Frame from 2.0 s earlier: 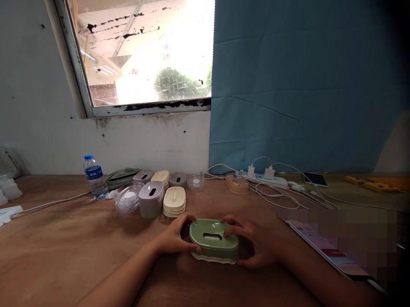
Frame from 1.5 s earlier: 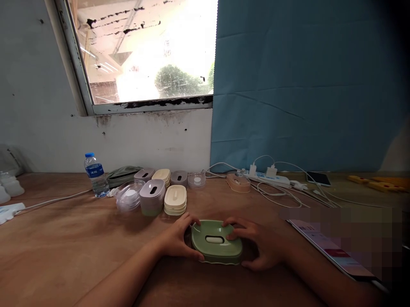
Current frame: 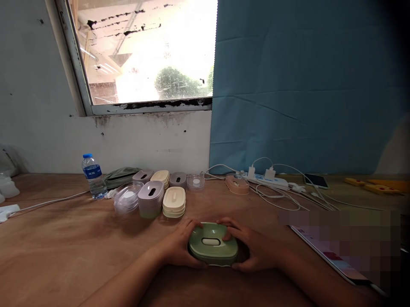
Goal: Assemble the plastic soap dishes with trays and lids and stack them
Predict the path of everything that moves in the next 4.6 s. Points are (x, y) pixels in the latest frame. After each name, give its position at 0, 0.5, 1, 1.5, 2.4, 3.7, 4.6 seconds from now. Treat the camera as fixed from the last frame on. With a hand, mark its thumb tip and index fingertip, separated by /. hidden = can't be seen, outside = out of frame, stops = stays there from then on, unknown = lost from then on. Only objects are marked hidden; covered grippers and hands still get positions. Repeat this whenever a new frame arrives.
clear lid with sticker: (195, 180) (195, 180) (195, 180) (195, 180) hidden (206, 214) (213, 240)
left hand: (203, 272)/(204, 229) (204, 271)/(205, 228) (203, 271)/(204, 229) (203, 272)/(204, 229) (198, 275)/(203, 228) (200, 238)/(183, 203) (202, 261)/(196, 222)

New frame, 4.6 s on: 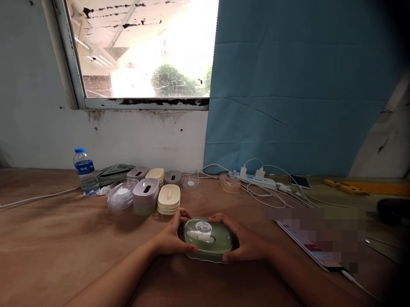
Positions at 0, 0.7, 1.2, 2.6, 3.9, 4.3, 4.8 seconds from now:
green slotted soap tray: (208, 240) (209, 242) (209, 241) (223, 184) (228, 175) stops
cream soap dish base: (208, 259) (208, 260) (207, 260) (220, 193) hidden hidden hidden
clear lid with sticker: (208, 234) (209, 235) (209, 232) (224, 179) (229, 171) stops
cream soap dish base: (169, 194) (169, 194) (169, 194) (169, 194) (169, 194) (168, 193) (179, 194)
gray slotted soap tray: (173, 177) (173, 177) (173, 177) (173, 177) (173, 177) (172, 176) (174, 168)
left hand: (196, 255)/(191, 218) (196, 259)/(194, 219) (195, 255)/(195, 219) (191, 224)/(186, 212) (181, 216)/(187, 215) (172, 207)/(176, 197) (177, 213)/(182, 209)
right hand: (227, 263)/(211, 221) (232, 270)/(214, 224) (227, 269)/(216, 225) (224, 196)/(234, 181) (212, 186)/(217, 173) (183, 181)/(177, 178) (180, 177)/(175, 175)

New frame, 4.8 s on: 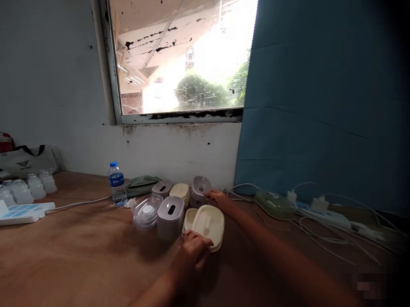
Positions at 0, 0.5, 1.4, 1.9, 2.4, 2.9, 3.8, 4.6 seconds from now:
cream soap dish base: (208, 225) (252, 298) outside outside outside outside outside outside
gray slotted soap tray: (201, 188) (260, 240) (259, 290) (258, 301) (241, 290) (238, 286) outside outside
clear lid with sticker: (220, 205) (220, 205) (220, 205) (220, 205) (220, 205) (219, 204) (257, 251) (247, 302)
left hand: (206, 252)/(213, 248) (212, 292)/(229, 290) (244, 306)/(230, 262) outside/(229, 276) outside/(221, 262) outside/(218, 257) outside/(218, 244) outside/(225, 270)
right hand: (207, 200)/(202, 197) (283, 270)/(277, 256) outside/(272, 275) outside/(262, 288) (245, 240)/(239, 230) (224, 214)/(220, 214) (288, 265)/(286, 269) outside/(260, 282)

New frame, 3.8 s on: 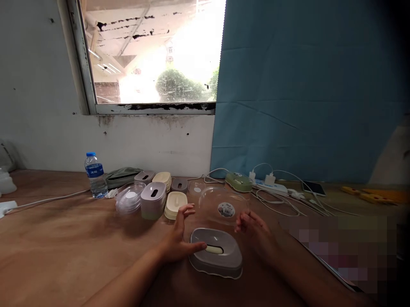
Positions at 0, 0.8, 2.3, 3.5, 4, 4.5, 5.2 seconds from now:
gray slotted soap tray: (215, 252) (214, 255) (220, 199) (219, 188) stops
clear lid with sticker: (222, 209) (214, 243) (220, 192) (219, 183) stops
cream soap dish base: (176, 202) (176, 202) (176, 202) (177, 201) (181, 199) (223, 254) (216, 256)
left hand: (204, 248)/(193, 208) (207, 257)/(199, 228) (188, 224)/(189, 220) (178, 215)/(186, 209) (182, 215)/(187, 213) (194, 245)/(206, 252) (193, 252)/(207, 254)
right hand: (242, 213)/(241, 218) (232, 243)/(224, 230) (223, 208)/(219, 193) (199, 195)/(193, 188) (189, 182)/(185, 181) (208, 188)/(202, 188) (179, 191)/(179, 187)

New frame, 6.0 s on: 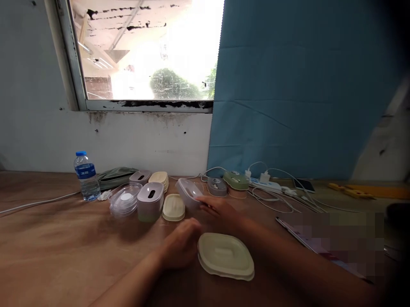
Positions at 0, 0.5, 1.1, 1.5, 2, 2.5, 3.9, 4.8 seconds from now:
cream soap dish base: (225, 255) (225, 255) (225, 255) (238, 283) (229, 283) (216, 267) (212, 266) (209, 269)
gray slotted soap tray: (190, 194) (218, 230) (227, 241) (237, 254) (226, 258) (211, 246) (211, 251) (212, 251)
clear lid with sticker: hidden (202, 187) (202, 187) (202, 187) (202, 187) (197, 188) (213, 239) (214, 241)
left hand: (192, 244)/(203, 236) (204, 232)/(198, 211) (214, 259)/(204, 217) (230, 306)/(219, 232) (216, 288)/(218, 239) (203, 272)/(203, 231) (204, 254)/(195, 218) (194, 259)/(193, 220)
right hand: (203, 206)/(195, 199) (254, 244)/(244, 242) (239, 274)/(231, 225) (259, 281)/(235, 234) (243, 282)/(222, 233) (198, 199)/(194, 192) (228, 253)/(217, 224) (228, 280)/(208, 233)

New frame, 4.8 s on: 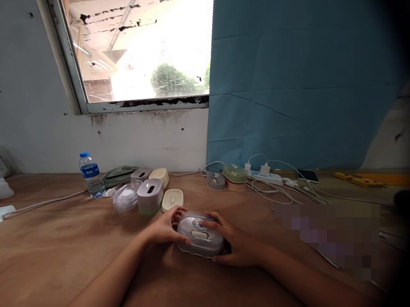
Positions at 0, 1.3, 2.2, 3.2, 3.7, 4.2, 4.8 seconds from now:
cream soap dish base: (199, 254) (205, 229) hidden hidden hidden hidden hidden
gray slotted soap tray: (201, 238) (206, 216) (212, 174) (216, 174) stops
clear lid with sticker: (201, 229) (205, 210) (212, 169) (216, 169) stops
cream soap dish base: (172, 200) (172, 200) (172, 200) (185, 211) (201, 234) (202, 248) (202, 249)
lilac slotted soap tray: (150, 189) (150, 189) (150, 189) (150, 188) (189, 200) (201, 230) (201, 231)
left hand: (187, 246)/(188, 212) (180, 212)/(176, 200) (172, 212)/(175, 204) (158, 197)/(156, 193) (181, 213)/(177, 205) (187, 243)/(188, 231) (186, 243)/(190, 232)
right hand: (218, 264)/(201, 223) (216, 236)/(208, 206) (207, 176)/(215, 167) (204, 225)/(198, 223) (228, 229)/(221, 229) (224, 262)/(206, 221) (223, 259)/(204, 225)

